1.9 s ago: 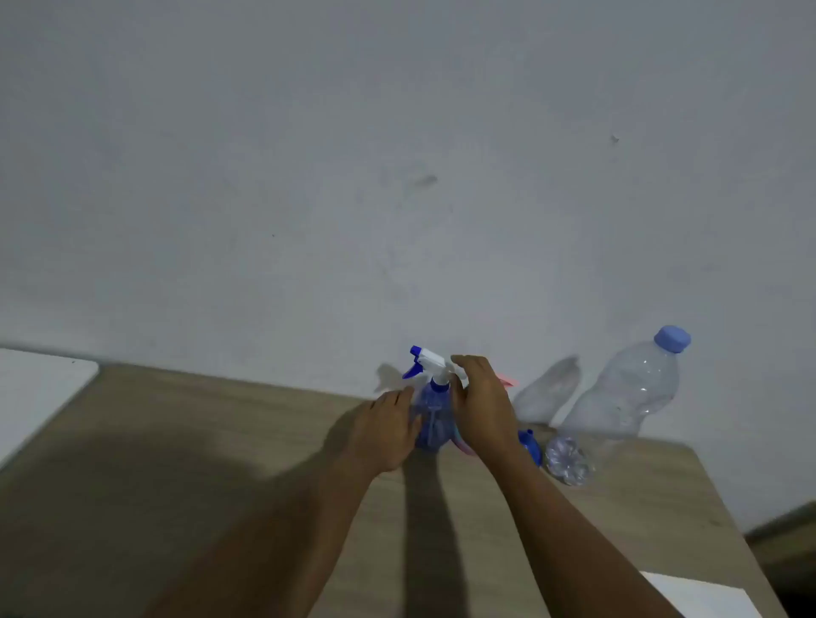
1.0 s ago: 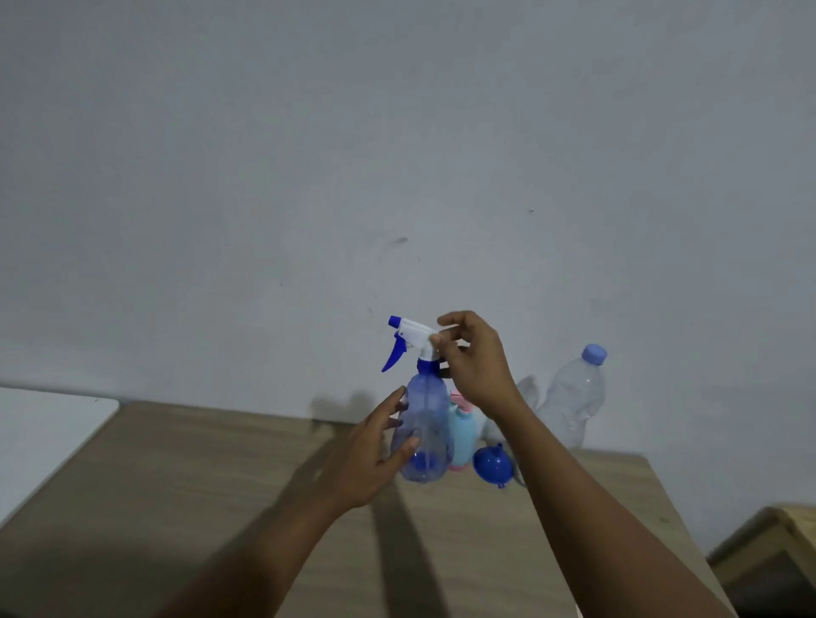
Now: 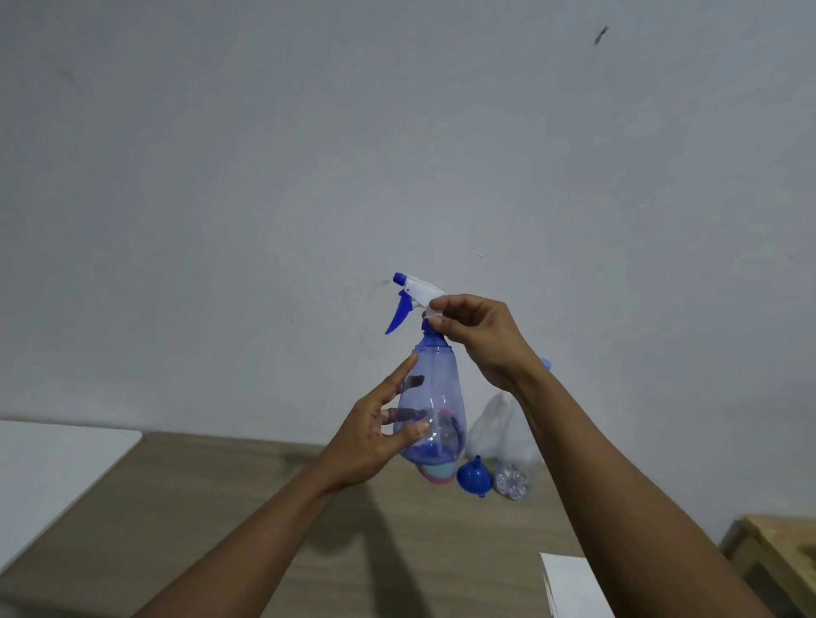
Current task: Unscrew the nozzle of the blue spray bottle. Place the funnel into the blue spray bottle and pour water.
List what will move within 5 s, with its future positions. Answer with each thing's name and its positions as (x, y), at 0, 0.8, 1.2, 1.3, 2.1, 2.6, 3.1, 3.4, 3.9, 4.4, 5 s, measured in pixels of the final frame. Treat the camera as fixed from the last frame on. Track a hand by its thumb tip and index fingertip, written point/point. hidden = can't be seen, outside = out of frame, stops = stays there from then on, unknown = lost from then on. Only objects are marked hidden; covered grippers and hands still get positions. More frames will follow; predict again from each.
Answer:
translucent blue spray bottle: (431, 403) (421, 406) (413, 402) (414, 401) (408, 428) (398, 486) (394, 508) stops
white and blue spray nozzle: (421, 293) (413, 289) (403, 294) (403, 295) (481, 250) (467, 443) (443, 530) stops
blue funnel: (474, 477) (474, 477) (474, 477) (474, 477) (474, 477) (474, 477) (474, 477) (474, 477) (472, 472) (458, 471) (410, 452)
left hand: (429, 421)/(413, 358) (425, 426)/(405, 358) (417, 424)/(399, 361) (419, 423)/(400, 361) (409, 459)/(399, 403) (403, 521)/(394, 475) (394, 548)/(383, 506) (393, 555)/(383, 507) (393, 555)/(384, 505) (392, 547)/(382, 503) (391, 545)/(383, 497)
right hand: (434, 322)/(429, 310) (424, 317)/(419, 304) (422, 322)/(409, 308) (414, 324)/(409, 308) (478, 281)/(476, 266) (476, 458)/(468, 450) (459, 537)/(444, 528) (451, 531)/(455, 532) (483, 495)/(477, 498) (472, 482)/(468, 485) (433, 462)/(425, 461)

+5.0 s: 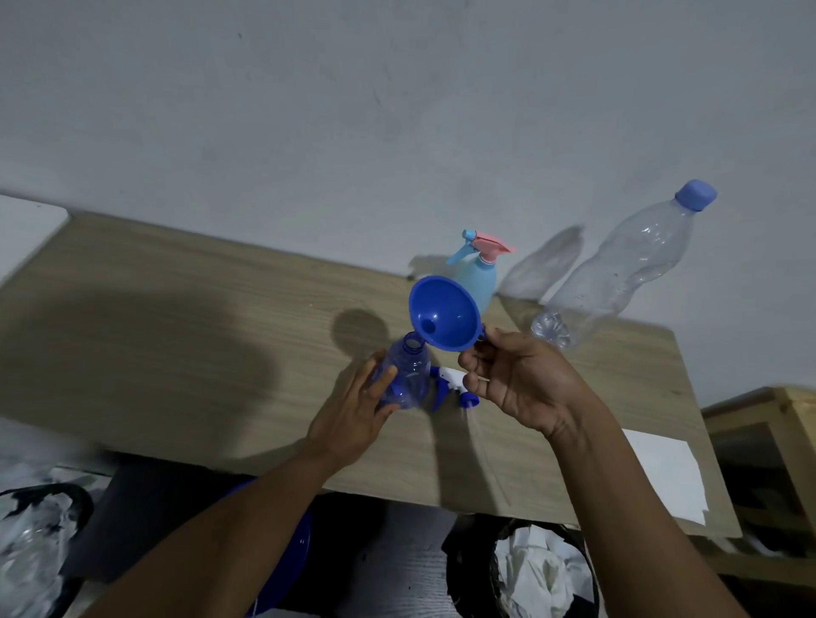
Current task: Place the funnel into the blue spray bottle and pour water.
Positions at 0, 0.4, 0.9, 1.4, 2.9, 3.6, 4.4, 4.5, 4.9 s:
blue funnel: (445, 313) (424, 325) (418, 327) stops
large clear plastic bottle: (618, 269) (618, 269) (618, 269) (618, 269) (609, 429) (631, 450) (611, 436) (608, 430) (611, 424)
pale blue bottle cap: (695, 195) (695, 195) (695, 195) (695, 195) (741, 376) (765, 380) (792, 370) (796, 341) (460, 464)
left hand: (399, 404)/(393, 353) (401, 401)/(394, 353) (398, 405)/(390, 355) (495, 450)/(480, 411) (734, 366)/(746, 322) (776, 377)/(771, 355) (771, 359)/(787, 345) (778, 335)/(773, 321) (470, 468)/(457, 460)
right hand: (478, 332)/(466, 331) (463, 338)/(450, 340) (472, 332)/(462, 341) (627, 351)/(627, 344) (640, 443)/(677, 374) (654, 442)/(725, 393) (643, 437)/(692, 374) (639, 438)/(682, 371) (636, 438)/(683, 381)

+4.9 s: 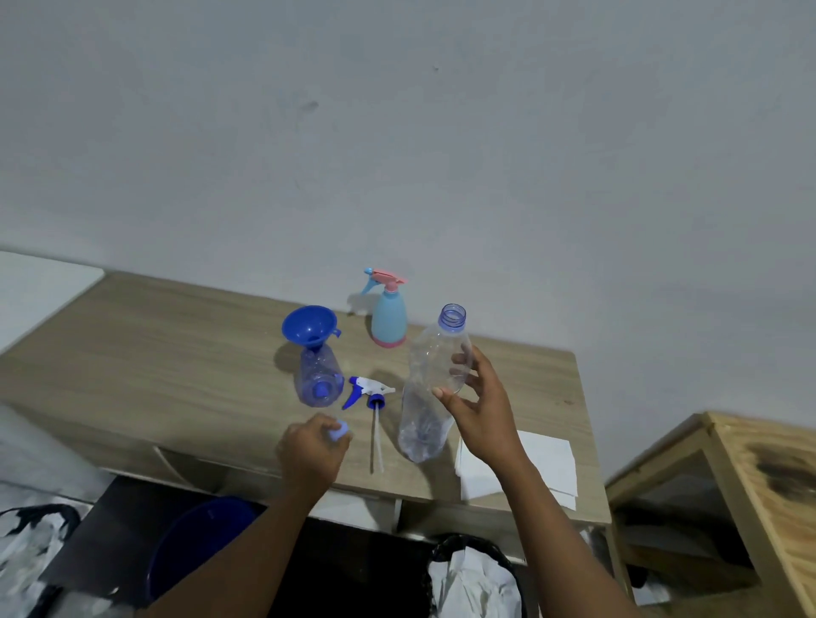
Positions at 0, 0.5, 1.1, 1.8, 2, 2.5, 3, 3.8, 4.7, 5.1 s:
large clear plastic bottle: (433, 387) (433, 383) (370, 363) (421, 379) (430, 372) (442, 365) (416, 372) (432, 375) (423, 367) (423, 367)
pale blue bottle cap: (338, 431) (338, 446) stops
left hand: (352, 440)/(341, 432) (346, 450)/(330, 446) (309, 354)/(282, 304) (306, 340)/(297, 309) (309, 338)/(296, 306) (309, 339)/(296, 306) (311, 342)/(298, 307) (315, 349)/(303, 316) (304, 352)/(295, 307) (314, 365)/(311, 343)
right hand: (437, 389)/(461, 344) (439, 381)/(455, 352) (351, 350)/(356, 307) (356, 347)/(348, 307) (359, 345)/(349, 305) (365, 339)/(352, 299) (371, 352)/(368, 309) (431, 369)/(475, 343) (335, 332)/(327, 344) (344, 336)/(339, 347)

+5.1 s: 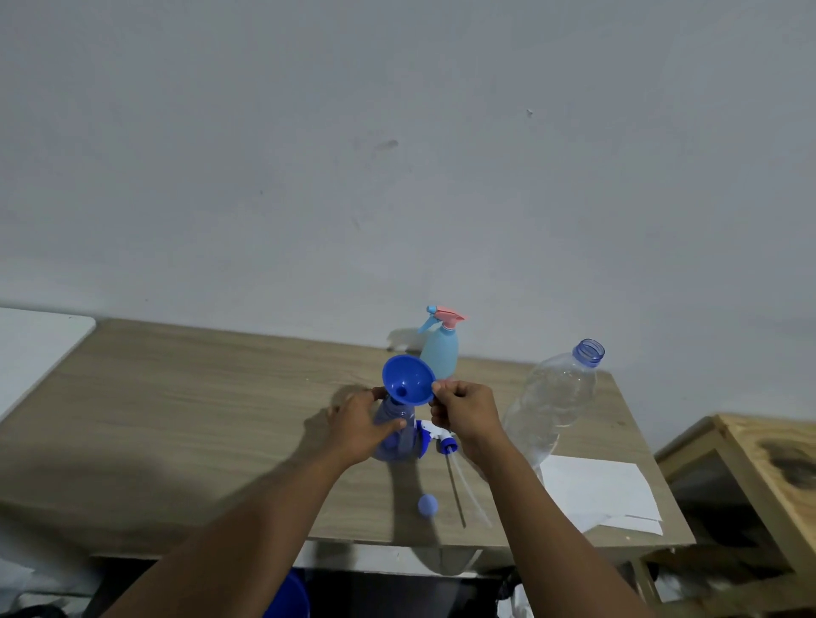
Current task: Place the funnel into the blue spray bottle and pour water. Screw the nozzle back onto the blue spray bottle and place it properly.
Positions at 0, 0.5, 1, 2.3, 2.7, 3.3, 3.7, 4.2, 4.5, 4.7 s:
translucent blue spray bottle: (396, 431) (350, 420) (332, 424) (331, 399) (379, 378) (438, 384) (446, 365) (437, 367) (446, 376) (457, 380)
white and blue spray nozzle: (436, 432) (436, 432) (436, 432) (439, 344) (508, 155) (595, 2) (483, 146) (458, 185) (482, 186) (491, 186)
blue funnel: (408, 380) (414, 376) (378, 451) stops
left hand: (404, 419)/(392, 394) (361, 413)/(347, 387) (340, 421)/(324, 394) (335, 399)/(319, 351) (365, 351)/(367, 310) (416, 345)/(437, 311) (426, 318)/(444, 285) (421, 308)/(443, 273) (438, 312)/(455, 274) (444, 314)/(464, 277)
right hand: (437, 385)/(431, 398) (442, 386)/(437, 392) (397, 466)/(395, 468) (453, 353)/(447, 341) (510, 194)/(517, 161) (589, 83)/(604, 17) (499, 208)/(480, 172) (483, 239)/(456, 209) (477, 248)/(470, 222) (479, 246)/(478, 215)

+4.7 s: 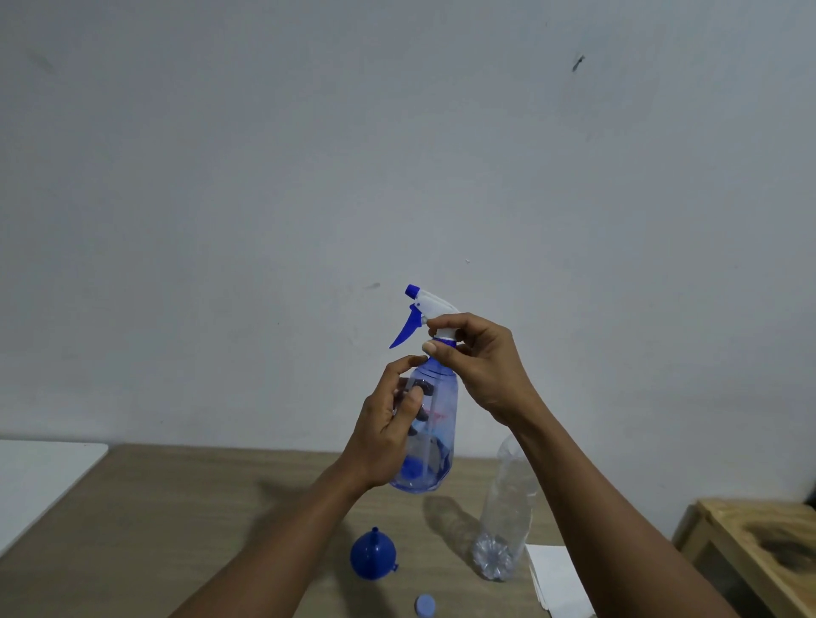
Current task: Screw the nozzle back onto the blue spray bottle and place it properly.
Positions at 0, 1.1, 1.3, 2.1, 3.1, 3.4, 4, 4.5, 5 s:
translucent blue spray bottle: (427, 428) (421, 428) (424, 430) (421, 414) (420, 499) (449, 535) (453, 543) (375, 441) (359, 442)
white and blue spray nozzle: (432, 308) (430, 314) (427, 314) (435, 306) (418, 416) (406, 462) (409, 465) (376, 403) (359, 403)
left hand: (415, 383)/(425, 361) (414, 388)/(423, 366) (414, 388)/(422, 366) (417, 380)/(420, 353) (309, 538)/(290, 525) (309, 554)/(289, 536) (310, 559)/(287, 537) (320, 560)/(301, 528) (321, 562)/(302, 528)
right hand: (430, 340)/(428, 324) (431, 346)/(425, 321) (426, 342)/(420, 320) (436, 339)/(434, 318) (407, 413)/(396, 420) (393, 454)/(401, 484) (399, 461)/(408, 471) (376, 409)/(378, 409) (358, 411)/(363, 396)

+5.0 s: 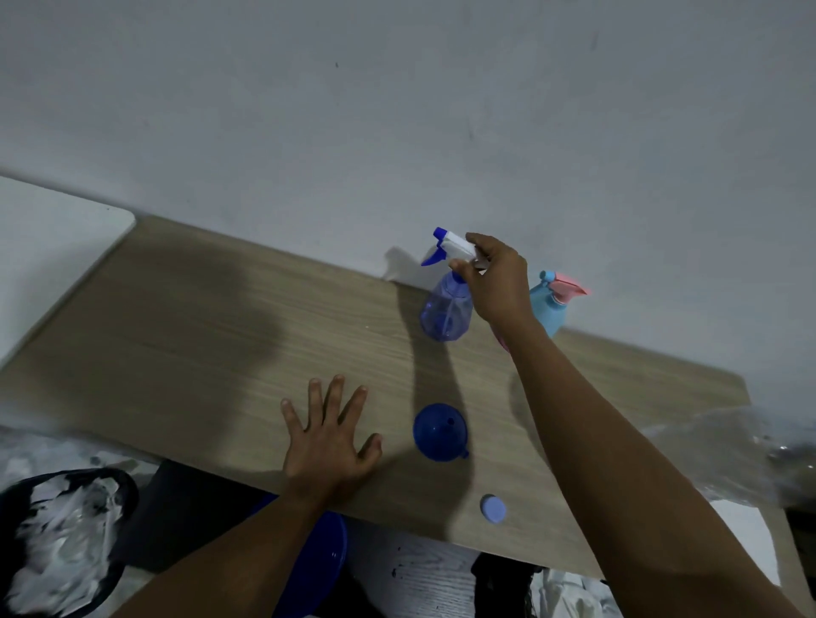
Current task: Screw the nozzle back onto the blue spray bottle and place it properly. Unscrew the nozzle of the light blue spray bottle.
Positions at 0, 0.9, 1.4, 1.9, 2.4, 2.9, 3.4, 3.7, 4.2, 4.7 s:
light blue spray bottle with pink base: (544, 312) (537, 326) (530, 349) (565, 378) (620, 424) (622, 452) (620, 472) (623, 473) (624, 472) (618, 450)
pink and light blue spray nozzle: (564, 285) (562, 287) (548, 295) (605, 246) (714, 227) (762, 225) (763, 222) (814, 225) (791, 212) (788, 200)
left hand: (378, 434)/(359, 384) (532, 345)/(529, 309) (530, 348)/(527, 316) (605, 436)/(592, 324) (675, 534)/(689, 367) (678, 579)/(719, 400) outside/(740, 428) outside/(756, 429) outside/(763, 427) (701, 610)/(748, 393)
right hand: (455, 263)/(466, 237) (590, 310)/(595, 282) (569, 307)/(567, 313) (663, 271)/(644, 280) (780, 325)/(733, 324) (792, 366)/(800, 349) (803, 381)/(795, 361) outside outside outside

